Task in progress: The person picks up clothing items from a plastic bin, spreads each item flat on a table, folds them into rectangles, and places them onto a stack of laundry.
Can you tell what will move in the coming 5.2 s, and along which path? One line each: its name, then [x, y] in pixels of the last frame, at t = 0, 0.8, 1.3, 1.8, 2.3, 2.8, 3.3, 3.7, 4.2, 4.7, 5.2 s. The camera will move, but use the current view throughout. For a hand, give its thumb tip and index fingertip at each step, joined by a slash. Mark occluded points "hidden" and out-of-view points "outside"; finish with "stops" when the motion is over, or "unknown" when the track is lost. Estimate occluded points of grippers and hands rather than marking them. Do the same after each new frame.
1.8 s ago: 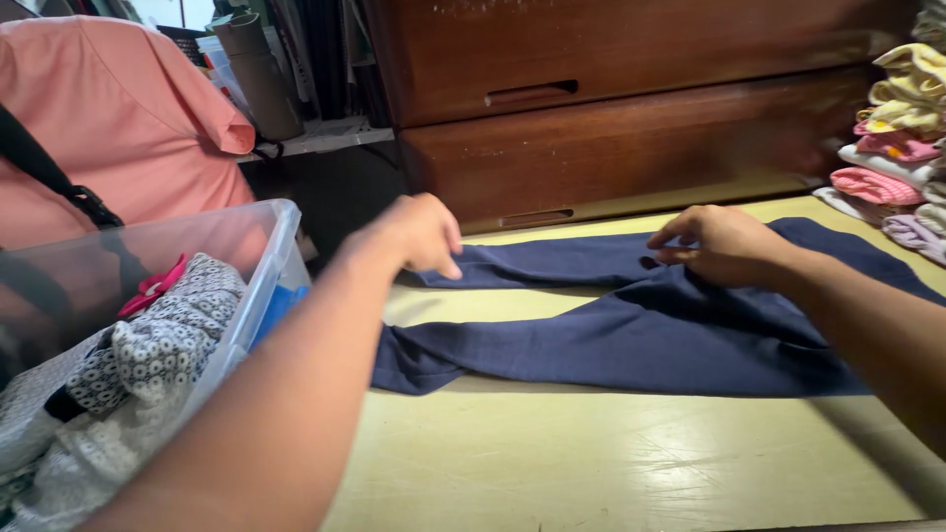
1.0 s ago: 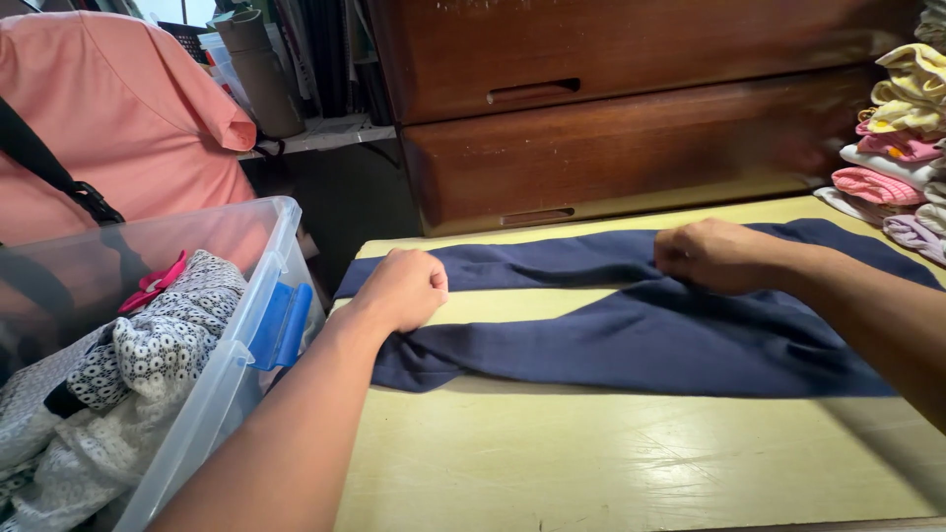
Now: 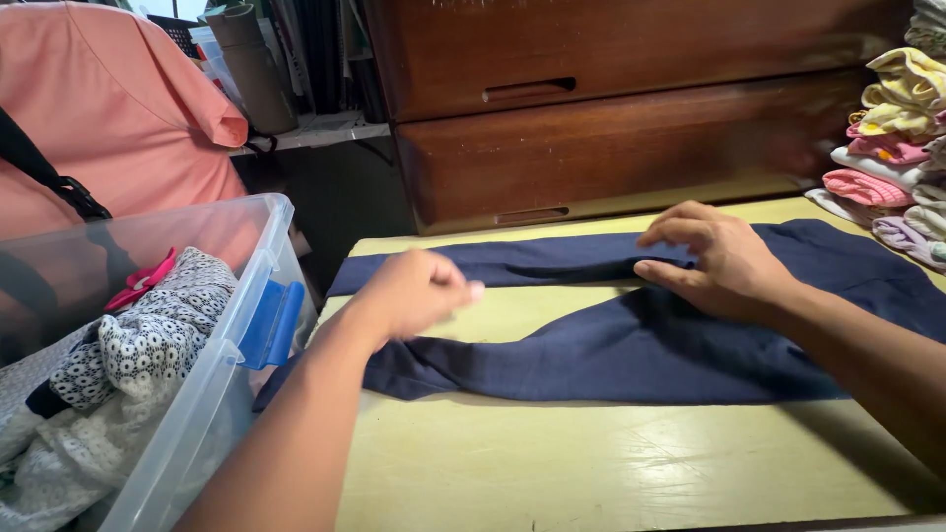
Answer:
navy blue pants: [658, 318] [646, 303] [683, 289] [622, 312] [624, 316] [639, 303] [616, 293] [643, 293] [636, 295] [657, 286] [623, 287]
left hand: [477, 298]/[461, 301] [406, 281]/[417, 274] [416, 351]/[426, 335] [394, 348]/[359, 335] [436, 341]/[435, 309] [367, 274]/[366, 243] [446, 317]/[438, 283] [409, 280]/[394, 273] [379, 250]/[374, 241] [371, 295]/[364, 278] [382, 331]/[359, 322]
right hand: [638, 278]/[639, 255] [656, 329]/[640, 283] [570, 359]/[541, 313] [593, 298]/[585, 280] [639, 332]/[621, 290] [609, 278]/[596, 238] [631, 338]/[610, 294] [693, 360]/[668, 306] [694, 372]/[666, 301] [541, 335]/[522, 297] [585, 322]/[592, 283]

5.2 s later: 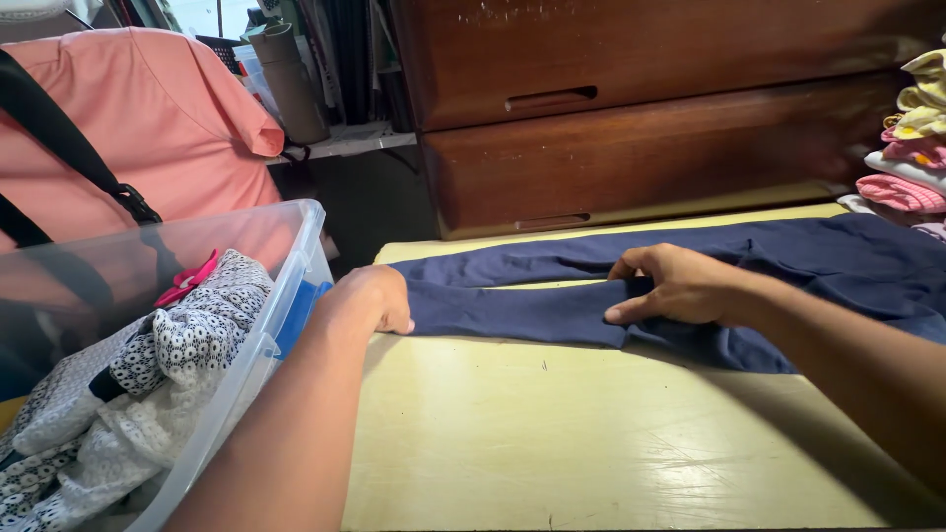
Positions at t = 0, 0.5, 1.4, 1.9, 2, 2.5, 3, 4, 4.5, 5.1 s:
navy blue pants: [643, 288] [651, 297] [668, 281] [665, 298] [670, 294] [644, 253] [610, 257] [628, 275] [627, 271] [614, 276]
left hand: [404, 328]/[382, 319] [558, 348]/[555, 312] [482, 266]/[476, 262] [479, 275]/[468, 281] [472, 261]/[464, 271] [469, 224]/[457, 229] [459, 253]/[449, 257] [424, 267]/[420, 254] [424, 261]/[419, 256] [433, 253]/[424, 247]
right hand: [605, 323]/[612, 284] [650, 328]/[671, 286] [810, 305]/[785, 284] [840, 318]/[801, 289] [865, 337]/[819, 307] [835, 209]/[827, 192] [875, 319]/[802, 244] [799, 228]/[813, 240] [789, 214]/[810, 222] [648, 295]/[637, 251]

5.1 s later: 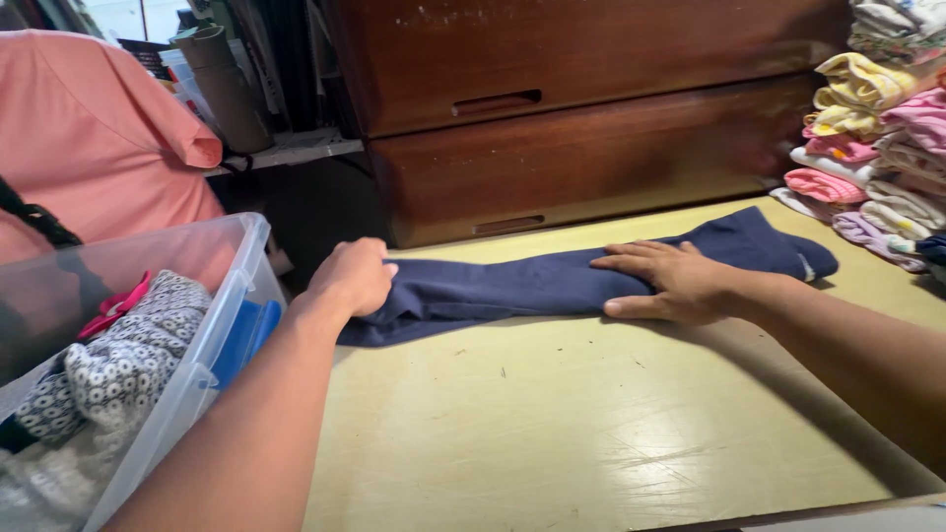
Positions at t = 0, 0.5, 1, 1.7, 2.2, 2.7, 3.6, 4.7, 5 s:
navy blue pants: [576, 284] [581, 284] [577, 287] [573, 274] [578, 276] [574, 281] [618, 295] [614, 319] [617, 326]
left hand: [393, 268]/[384, 262] [454, 317]/[446, 301] [457, 251]/[453, 265] [387, 280]/[373, 262] [369, 297]/[353, 277] [449, 302]/[441, 278] [424, 332]/[396, 322] [400, 298]/[403, 277] [396, 329]/[355, 307]
right hand: [611, 301]/[598, 256] [719, 282]/[690, 249] [563, 274]/[557, 250] [586, 230]/[595, 230] [607, 249]/[643, 239] [576, 312]/[556, 276] [581, 300]/[572, 271] [548, 308]/[560, 297] [556, 333]/[549, 297]

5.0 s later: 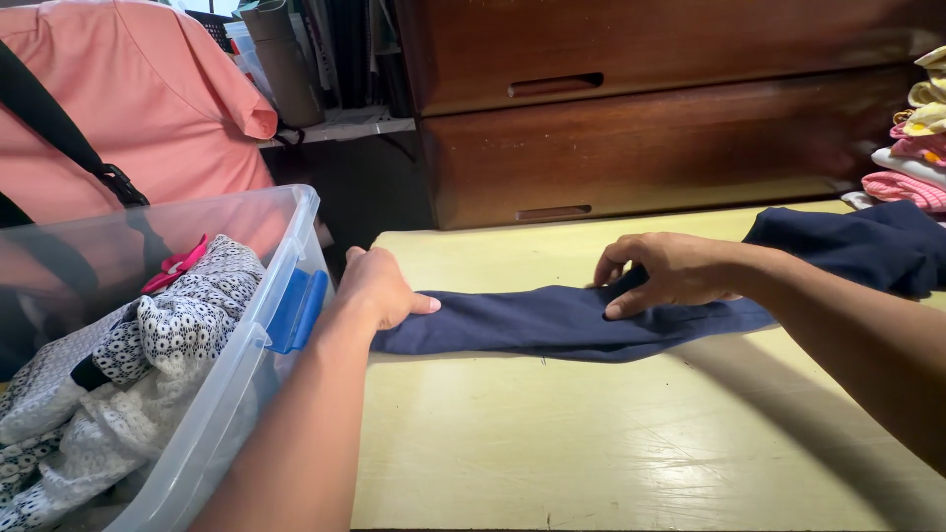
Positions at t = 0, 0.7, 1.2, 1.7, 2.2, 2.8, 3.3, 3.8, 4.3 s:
navy blue pants: [665, 318] [655, 297] [650, 291] [643, 285] [651, 271] [703, 266] [674, 270] [709, 268] [688, 276]
left hand: [435, 306]/[396, 281] [428, 261]/[413, 269] [372, 268]/[358, 264] [344, 270]/[349, 256] [358, 254]/[351, 240] [504, 155]/[507, 151] [511, 210]/[481, 173] [511, 274]/[528, 269] [517, 281]/[521, 271]
right hand: [601, 320]/[593, 284] [635, 267]/[654, 268] [627, 266]/[622, 253] [672, 323]/[653, 287] [741, 295]/[695, 253] [508, 248]/[511, 175] [554, 174]/[524, 185] [598, 196]/[555, 214] [595, 296]/[577, 295]

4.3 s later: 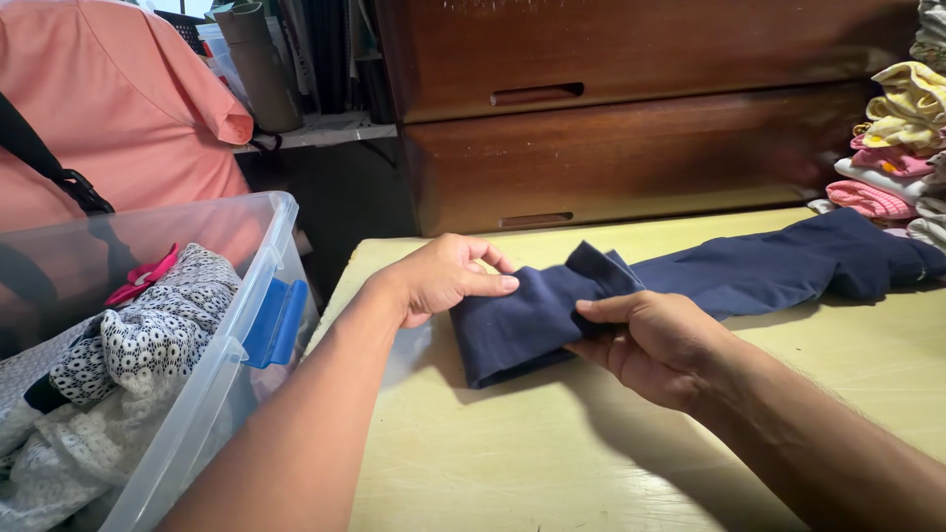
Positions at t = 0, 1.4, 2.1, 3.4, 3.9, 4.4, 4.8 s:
navy blue pants: [680, 281] [665, 288] [576, 328] [631, 284] [638, 279] [638, 287] [646, 284]
left hand: [512, 287]/[515, 276] [439, 301]/[457, 285] [439, 389]/[503, 368] [503, 300]/[531, 301] [568, 298]/[578, 291] [548, 312]/[531, 291] [539, 346]/[550, 336]
right hand: [590, 301]/[572, 300] [531, 310]/[534, 273] [597, 305]/[623, 261] [583, 317]/[561, 305] [612, 291]/[609, 285] [623, 333]/[650, 270] [581, 334]/[551, 299]

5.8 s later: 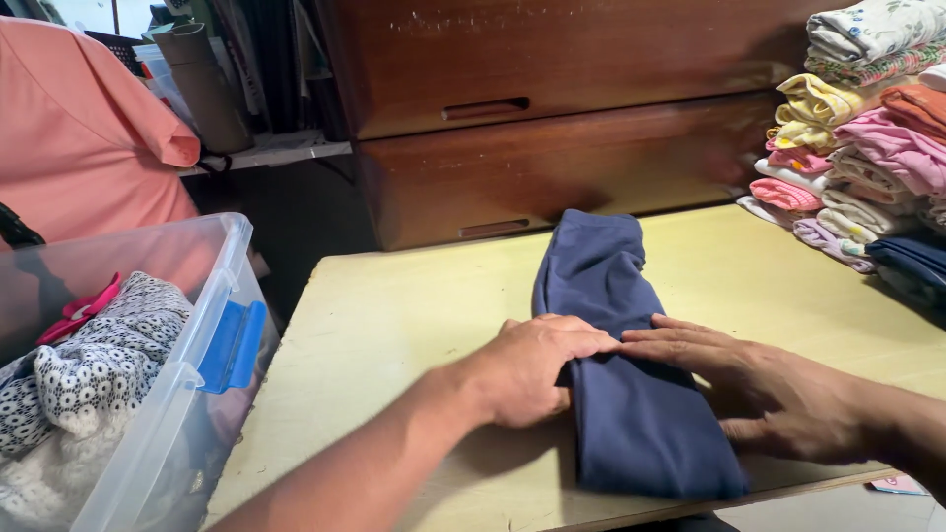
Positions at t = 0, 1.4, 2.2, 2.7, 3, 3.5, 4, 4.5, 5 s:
navy blue pants: [624, 347] [618, 300] [622, 304] [632, 340] [632, 338] [619, 272] [619, 275] [614, 285] [614, 295]
left hand: [570, 391]/[615, 345] [594, 322]/[578, 343] [585, 332]/[595, 280] [536, 388]/[612, 326] [557, 399]/[608, 324] [585, 261]/[565, 309] [581, 252]/[573, 291] [561, 285]/[577, 236] [559, 305]/[581, 247]
right hand: [713, 442]/[630, 342] [675, 293]/[692, 314] [690, 330]/[621, 286] [692, 401]/[644, 340] [688, 385]/[653, 334] [666, 250]/[663, 279] [665, 249]/[678, 286] [658, 262]/[669, 249] [652, 274]/[624, 245]

